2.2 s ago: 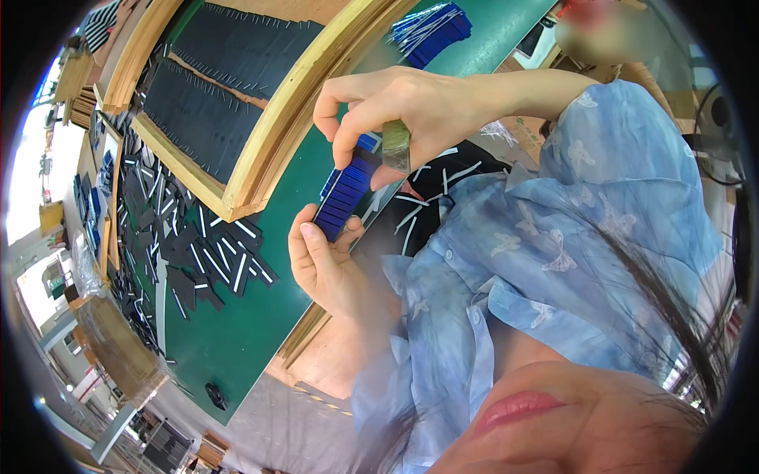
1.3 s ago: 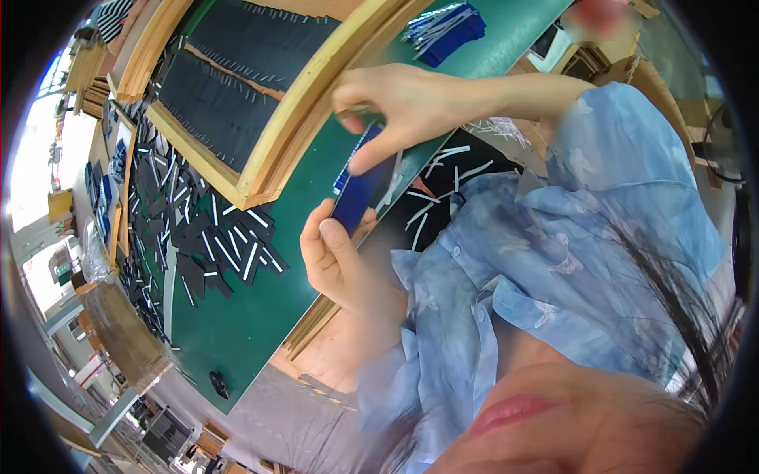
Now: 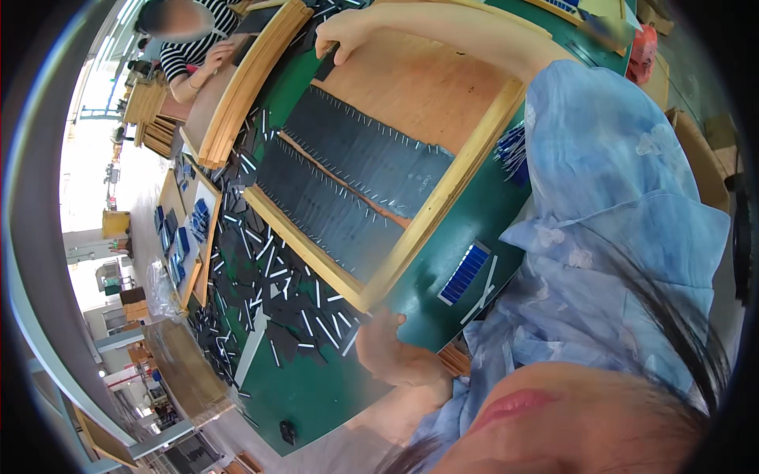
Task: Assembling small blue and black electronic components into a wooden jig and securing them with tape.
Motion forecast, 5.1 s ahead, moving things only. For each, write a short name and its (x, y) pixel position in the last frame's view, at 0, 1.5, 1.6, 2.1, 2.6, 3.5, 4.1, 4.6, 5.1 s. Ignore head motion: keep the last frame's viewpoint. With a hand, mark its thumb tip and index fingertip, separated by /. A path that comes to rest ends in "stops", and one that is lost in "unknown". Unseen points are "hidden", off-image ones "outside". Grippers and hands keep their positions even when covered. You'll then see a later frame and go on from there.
black backing card: (350, 342) (350, 342) (354, 331) (422, 316) (433, 308) (399, 311) (399, 312) (403, 310) (428, 286)
blue solar cell strip: (465, 273) (465, 273) (465, 273) (465, 273) (465, 273) (465, 273) (465, 273) (463, 272) (466, 288)
tape-wrapped metal blade: hidden hidden hidden (431, 312) (459, 282) (495, 240) (492, 240) (497, 242) (517, 288)
left hand: (381, 363)/(357, 322) (343, 355)/(322, 347) (347, 345)/(328, 335) (417, 337)/(403, 330) (424, 331)/(423, 309) (386, 360)/(388, 335) (378, 368)/(389, 337) (381, 367)/(392, 335) (388, 349)/(408, 315)
right hand: (339, 60)/(322, 57) (340, 48)/(320, 41) (337, 57)/(317, 50) (432, 329)/(416, 311) (459, 320)/(445, 320) (488, 255)/(471, 246) (488, 253)/(470, 243) (490, 252)/(474, 246) (493, 278)/(483, 286)

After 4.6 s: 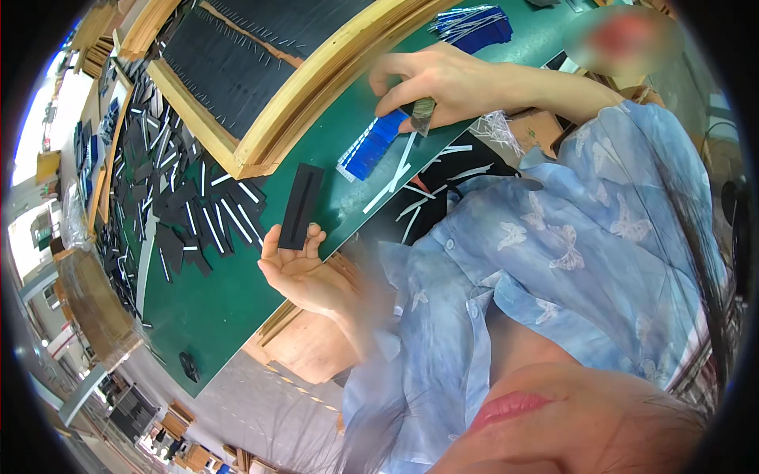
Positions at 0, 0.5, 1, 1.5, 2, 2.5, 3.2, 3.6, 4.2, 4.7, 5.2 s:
black backing card: (301, 207) (332, 181) (353, 168) (355, 167) (359, 174) (356, 177) (358, 194) (364, 161) outside outside hidden
blue solar cell strip: (374, 143) (373, 145) (368, 173) (370, 174) (370, 179) (364, 181) (364, 194) (368, 165) hidden hidden hidden
tape-wrapped metal blade: (422, 115) (446, 156) (441, 135) (440, 141) (437, 137) (432, 140) (361, 120) (413, 87) hidden hidden hidden
left hand: (259, 264)/(278, 225) (267, 238)/(298, 197) (275, 231)/(324, 186) (279, 233)/(324, 186) (322, 207)/(329, 187) (316, 207)/(326, 186) (327, 208)/(326, 192) (306, 185)/(302, 174) (298, 157)/(291, 131) (266, 192)/(274, 165) (257, 225)/(225, 234)
right hand: (412, 127)/(392, 113) (413, 144)/(397, 141) (415, 148)/(392, 132) (415, 154)/(395, 136) (410, 162)/(391, 145) (407, 172)/(386, 151) (366, 164)/(360, 117) (387, 126)/(382, 107) outside outside outside

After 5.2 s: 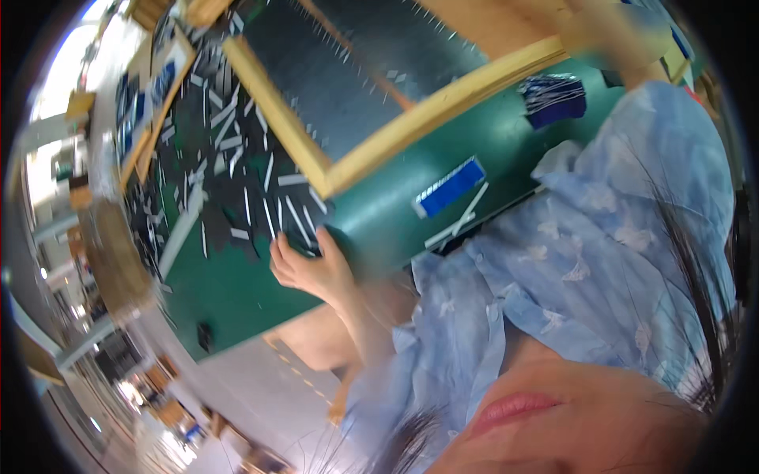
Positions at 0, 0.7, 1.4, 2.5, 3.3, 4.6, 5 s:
black backing card: (299, 223) (290, 243) (369, 232) (371, 225) (369, 228) (431, 211) (436, 216)
blue solar cell strip: (451, 187) (451, 187) (451, 187) (451, 187) (450, 187) (442, 217) (442, 219)
tape-wrapped metal blade: hidden (470, 141) (437, 218) (489, 164) (505, 203) stops
left hand: (318, 231)/(285, 234) (296, 241)/(277, 244) (401, 235)/(377, 215) (338, 257)/(341, 232) (326, 270)/(347, 235) (356, 256)/(405, 215) (372, 251)/(410, 217)
right hand: outside (455, 151)/(432, 128) (418, 243)/(410, 223) (479, 181)/(467, 163) (487, 184)/(476, 181) (483, 210)/(472, 198) (480, 216)/(471, 203)

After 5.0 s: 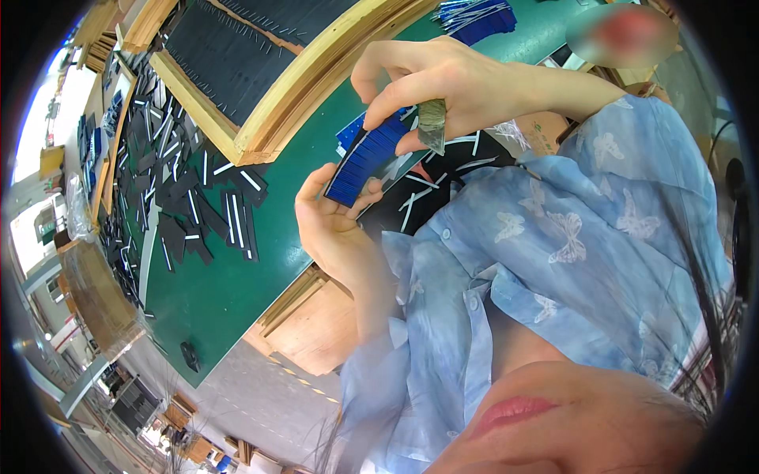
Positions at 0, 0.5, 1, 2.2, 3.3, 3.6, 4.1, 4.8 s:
black backing card: (355, 154) (357, 160) (353, 164) (352, 171) (363, 189) (364, 156) (323, 59) outside
blue solar cell strip: (366, 160) (365, 165) (361, 169) (360, 177) (369, 188) (369, 157) hidden hidden
tape-wrapped metal blade: (432, 124) (424, 124) (425, 128) (429, 134) (358, 116) (404, 85) (398, 23) hidden
left hand: (288, 207)/(331, 166) (314, 192)/(329, 171) (311, 193)/(324, 172) (308, 199)/(322, 176) (329, 192)/(335, 172) (316, 182)/(315, 168) (285, 112)/(339, 79) (253, 183)/(274, 154)
right hand: (407, 144)/(387, 127) (405, 159)/(382, 135) (405, 161)/(380, 139) (406, 172)/(377, 149) (373, 158)/(361, 113) (387, 119)/(391, 102) (359, 66)/(317, 33) outside

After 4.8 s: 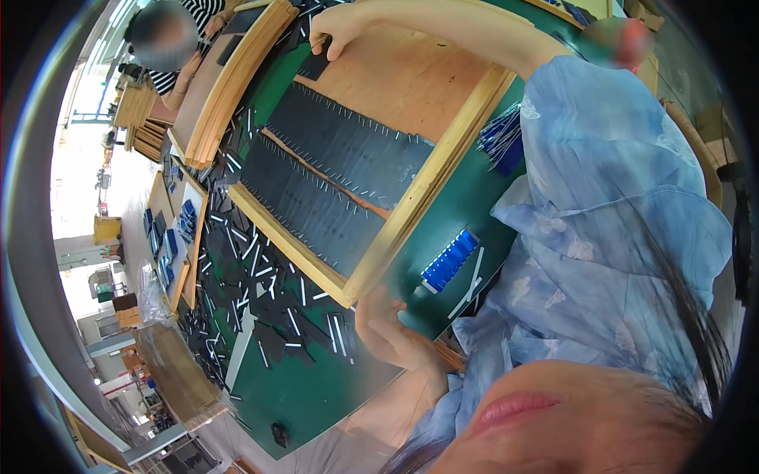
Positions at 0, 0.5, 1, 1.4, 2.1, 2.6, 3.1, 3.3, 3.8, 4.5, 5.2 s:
black backing card: (332, 333) (332, 333) (325, 328) (386, 322) (425, 326) (421, 299) (411, 300) (406, 305) (395, 311) (437, 287) (439, 287)
blue solar cell strip: (449, 262) (449, 262) (449, 262) (449, 262) (449, 262) (449, 262) (449, 262) (449, 262) (449, 262) (457, 296) (452, 290)
tape-wrapped metal blade: hidden hidden hidden (420, 299) (439, 306) (477, 287) (506, 272) (516, 266) (481, 226) (503, 265) (502, 256)
left hand: (367, 325)/(372, 291) (365, 332)/(361, 315) (340, 350)/(328, 352) (410, 342)/(400, 329) (400, 336)/(399, 316) (398, 324)/(397, 306) (385, 330)/(382, 314) (382, 335)/(377, 317) (376, 350)/(373, 328) (385, 338)/(412, 295) (389, 346)/(420, 298)
right hand: (334, 61)/(322, 54) (336, 56)/(321, 48) (375, 133)/(359, 122) (417, 337)/(417, 314) (447, 325)/(415, 309) (470, 313)/(464, 307) (506, 300)/(490, 300) (509, 278)/(504, 268) (479, 240)/(460, 229) (485, 272)/(473, 275) (487, 271)/(471, 265)

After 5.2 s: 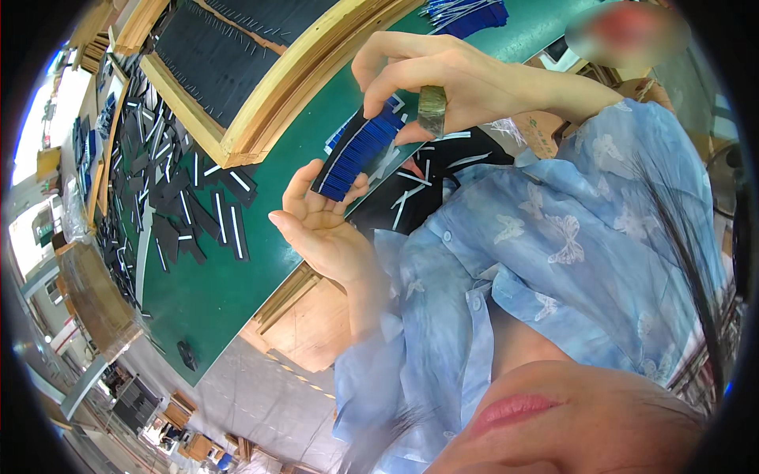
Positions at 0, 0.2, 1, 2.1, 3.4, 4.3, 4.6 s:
black backing card: (343, 148) (344, 146) (352, 154) (353, 162) (314, 152) (284, 18) outside
blue solar cell strip: (359, 154) (361, 152) (357, 159) (357, 164) (319, 152) (289, 21) hidden
tape-wrapped metal blade: (432, 110) (435, 109) (422, 115) (357, 94) hidden outside hidden
left hand: (262, 216)/(316, 161) (264, 218)/(316, 163) (305, 187)/(315, 165) (311, 185)/(318, 166) (273, 193)/(286, 188) (252, 116)/(326, 63) (243, 203)/(256, 162)
right hand: (408, 131)/(386, 112) (410, 132)/(388, 112) (405, 147)/(378, 123) (353, 155)/(342, 97) unknown

